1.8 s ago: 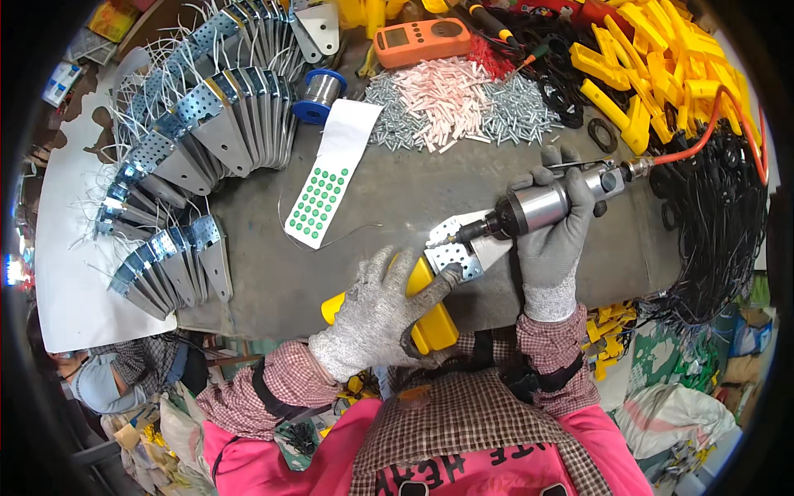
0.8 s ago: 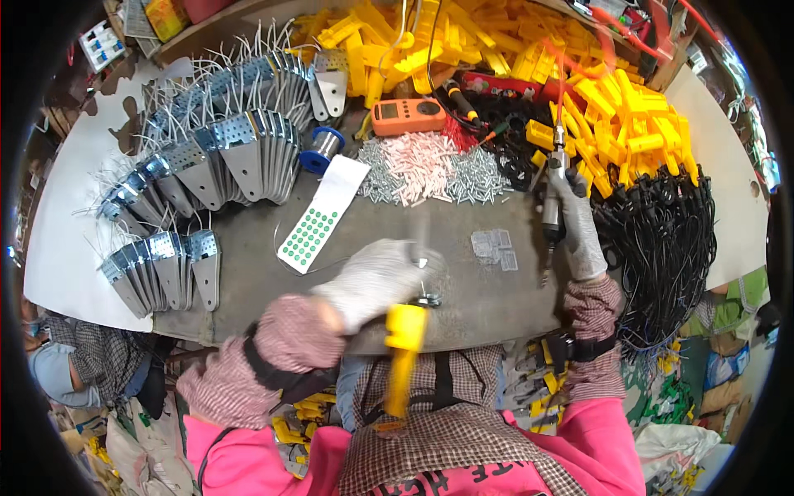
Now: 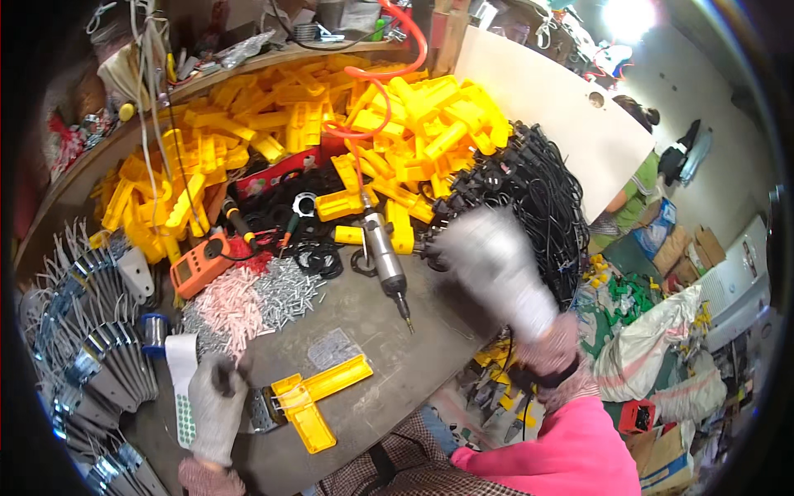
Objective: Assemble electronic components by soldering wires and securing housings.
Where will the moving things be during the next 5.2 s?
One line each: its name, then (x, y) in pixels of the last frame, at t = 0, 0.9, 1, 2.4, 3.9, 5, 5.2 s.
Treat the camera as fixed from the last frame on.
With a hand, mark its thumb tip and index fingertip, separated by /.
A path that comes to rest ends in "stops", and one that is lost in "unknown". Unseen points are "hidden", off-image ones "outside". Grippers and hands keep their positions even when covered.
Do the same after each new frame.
black power cord: hidden (360, 301) (350, 306) (339, 303) (341, 318) (325, 323) (322, 319)
small white insulating sleeve: hidden (267, 385) (267, 385) (254, 377) (286, 395) (289, 393) (291, 386)
left hand: (241, 375)/(237, 366) (253, 432)/(253, 423) (253, 436)/(253, 426) (251, 383)/(247, 366) (250, 374)/(249, 368) (239, 374)/(240, 371) (246, 377)/(245, 365)
right hand: (473, 259)/(466, 245) (374, 210)/(362, 194) (378, 232)/(356, 217) (292, 371)/(291, 366) (279, 375)/(291, 385) (272, 376)/(282, 383) (274, 370)/(280, 379)

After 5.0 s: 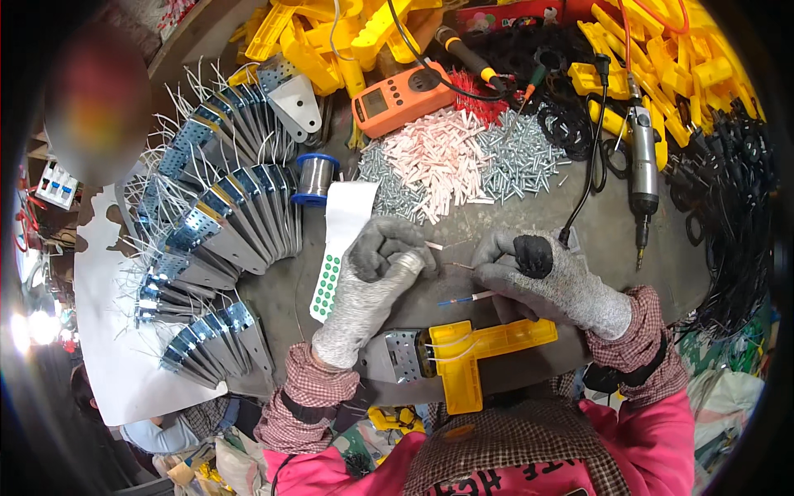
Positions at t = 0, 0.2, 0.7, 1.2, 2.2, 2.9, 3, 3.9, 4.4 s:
black power cord: (571, 226) (571, 220) (568, 232) (567, 234) (575, 233) (591, 206) (578, 228) (591, 219) (599, 223)
small white insulating sleeve: (434, 246) (434, 251) (433, 265) (432, 280) (469, 281) hidden hidden (513, 222) hidden
left hand: (424, 255)/(425, 250) (428, 258)/(431, 242) (421, 262)/(419, 249) (438, 287)/(437, 270) (448, 279)/(444, 284) (327, 332)/(315, 324) (415, 268)/(408, 255) (460, 221)/(496, 201) (484, 226)/(483, 233)
right hand: (477, 274)/(481, 282) (484, 267)/(483, 278) (474, 278)/(475, 284) (477, 288)/(482, 295) (479, 297)/(468, 269) (506, 256)/(492, 236) (483, 293)/(467, 292) (502, 192)/(479, 214) (494, 196)/(495, 210)

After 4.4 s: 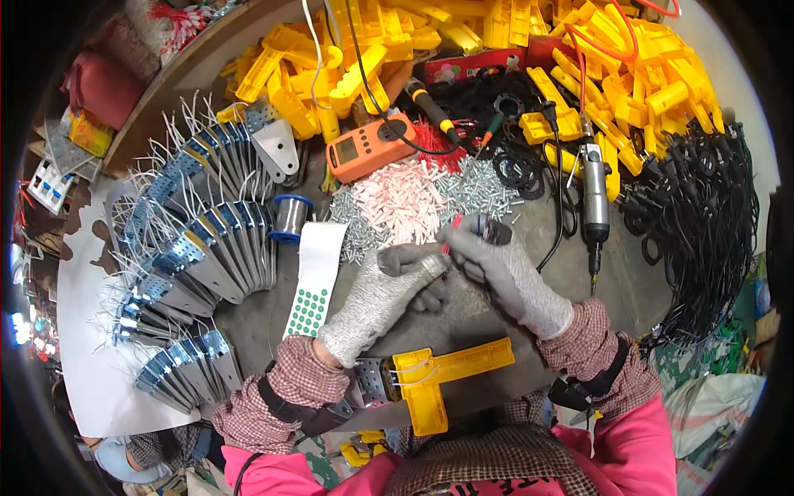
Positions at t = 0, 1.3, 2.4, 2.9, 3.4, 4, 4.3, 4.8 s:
black power cord: (550, 254) (547, 265) (518, 294) (508, 291) (507, 294) (491, 303) (495, 306) (502, 302)
red-sleeved indicator lead: (452, 232) (432, 269) hidden hidden hidden hidden hidden hidden
left hand: (443, 263)/(443, 270) (411, 291)/(414, 286) (420, 346)/(413, 334) (419, 351)/(417, 341) (428, 355)/(421, 342) (426, 366)/(420, 345) (430, 370)/(425, 353) (434, 363)/(446, 336)
right hand: (451, 236)/(452, 249) (439, 277)/(437, 255) (440, 333)/(437, 328) (437, 333)/(435, 322) (442, 344)/(439, 333) (441, 353)/(434, 349) (447, 357)/(445, 355) (438, 358)/(434, 344)

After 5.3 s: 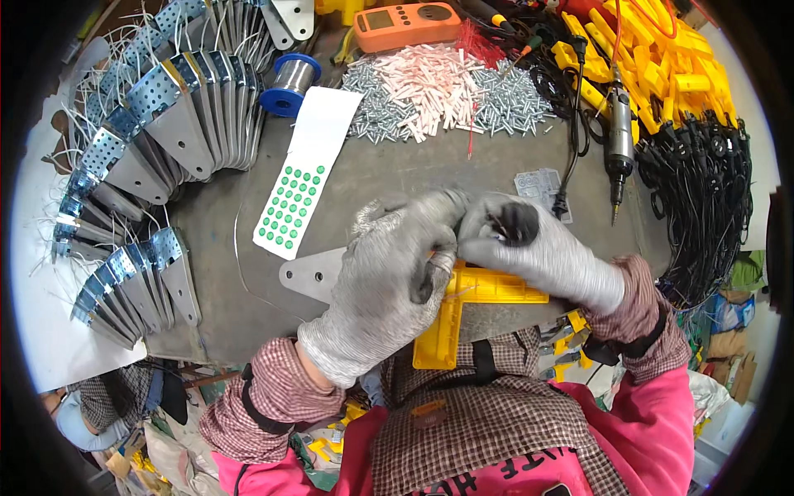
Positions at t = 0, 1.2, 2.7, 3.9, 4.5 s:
yellow housing with metal plate: (447, 285) (447, 285) (447, 285) (447, 285) (441, 266)
left hand: (443, 255)/(456, 230) (387, 233)/(383, 209) (433, 236)/(449, 206) (361, 291)/(395, 240) (430, 327)/(445, 306)
right hand: (467, 255)/(466, 240) (455, 220)/(454, 223) (449, 251)/(455, 233) (449, 245)/(450, 232) (458, 250)/(445, 232)

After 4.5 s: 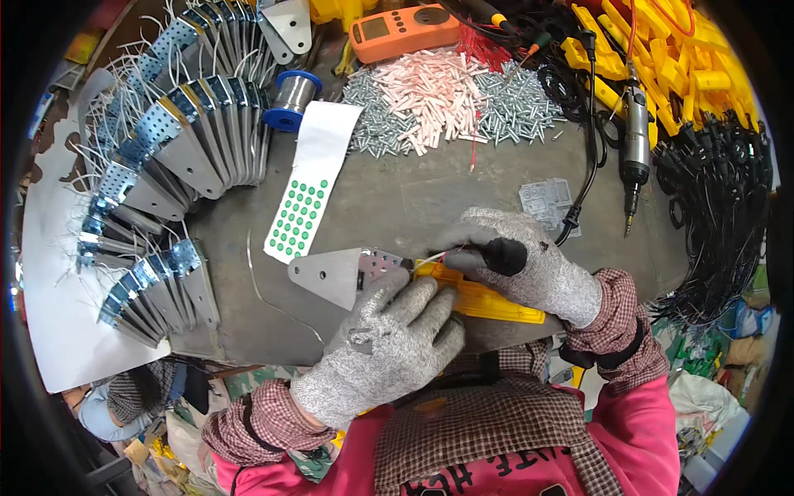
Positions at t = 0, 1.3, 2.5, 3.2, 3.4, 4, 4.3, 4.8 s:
black power cord: (573, 215) (564, 206) (554, 210) (557, 212) (556, 208) (560, 210) (568, 210) (558, 221)
strand of solder wire: (261, 295) (261, 295) (261, 295) (261, 295) (261, 295) (261, 295) (261, 295) (230, 267)
left hand: (427, 340)/(441, 320) (428, 288)/(415, 254) (436, 290)/(446, 257) (419, 289)/(426, 266) (417, 272)/(419, 243) (416, 282)/(440, 241) (378, 299)/(404, 260) (280, 327)/(292, 296)
right hand: (454, 268)/(441, 250) (465, 283)/(462, 264) (458, 282)/(447, 261) (453, 290)/(445, 262) (461, 286)/(437, 255) (452, 282)/(451, 264) (456, 264)/(459, 255) (482, 32)/outside

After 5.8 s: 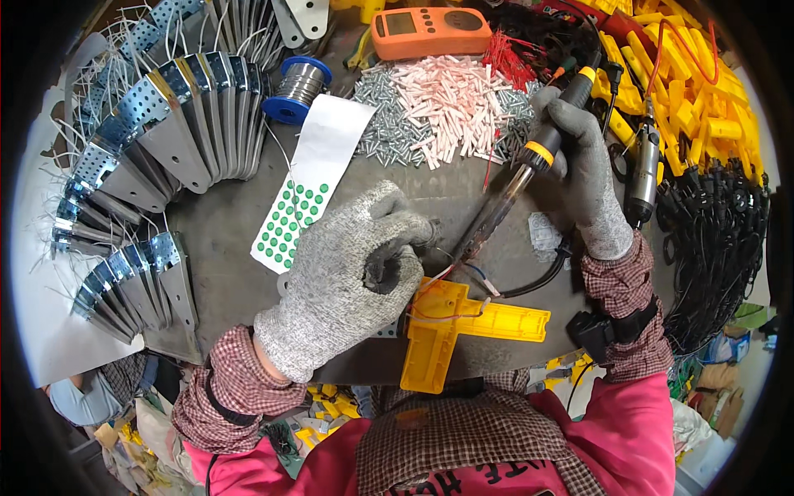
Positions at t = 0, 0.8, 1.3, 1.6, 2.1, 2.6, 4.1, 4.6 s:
black power cord: (562, 252) (562, 252) (562, 252) (562, 252) (562, 252) (562, 252) (569, 231) (575, 229)
small white insulating sleeve: (444, 273) (444, 273) (444, 273) (444, 273) (444, 273) (444, 273) (482, 285) (465, 267)
black and yellow soldering iron: (540, 153) (539, 152) (543, 173) (534, 180) (537, 178) (626, 118) (521, 23) (521, 23)
strand of solder wire: (294, 192) (295, 196) (294, 209) (295, 217) (260, 185) hidden (262, 223) (262, 223)
left hand: (404, 256)/(419, 238) (406, 268)/(423, 238) (413, 316)/(437, 294) (425, 319)/(445, 300) (347, 316)/(368, 299) (421, 330)/(439, 311) (428, 308)/(440, 294) (422, 324)/(442, 303)
right hand: (551, 103)/(533, 107) (553, 101)/(529, 101) (553, 114)/(527, 116) (539, 119)/(518, 127) (544, 119)/(522, 131) (639, 85)/(613, 78) (510, 296)/(498, 293) (488, 270)/(496, 279)

